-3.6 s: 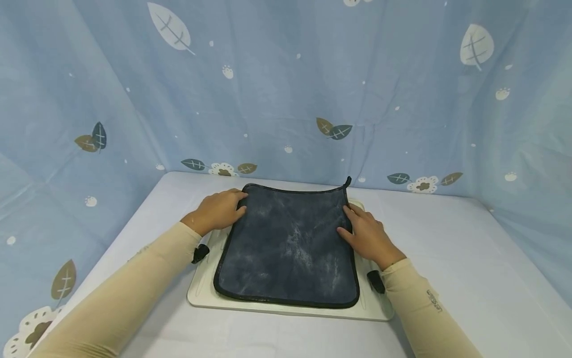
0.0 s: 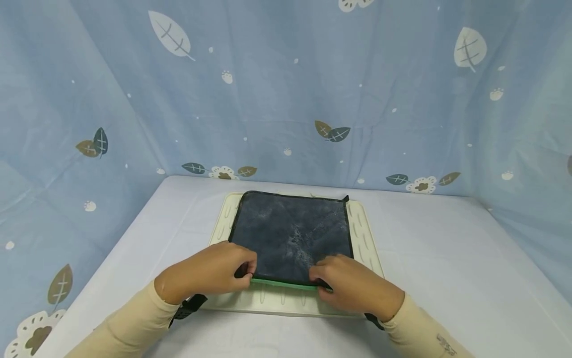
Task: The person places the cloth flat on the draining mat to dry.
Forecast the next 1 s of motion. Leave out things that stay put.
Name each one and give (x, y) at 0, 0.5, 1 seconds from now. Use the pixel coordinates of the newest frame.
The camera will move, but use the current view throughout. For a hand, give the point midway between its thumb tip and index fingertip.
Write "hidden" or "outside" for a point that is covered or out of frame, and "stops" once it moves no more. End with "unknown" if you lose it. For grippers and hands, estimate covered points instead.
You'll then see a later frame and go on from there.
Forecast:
left hand: (245, 283) (244, 289) (245, 298)
right hand: (313, 293) (313, 298) (313, 305)

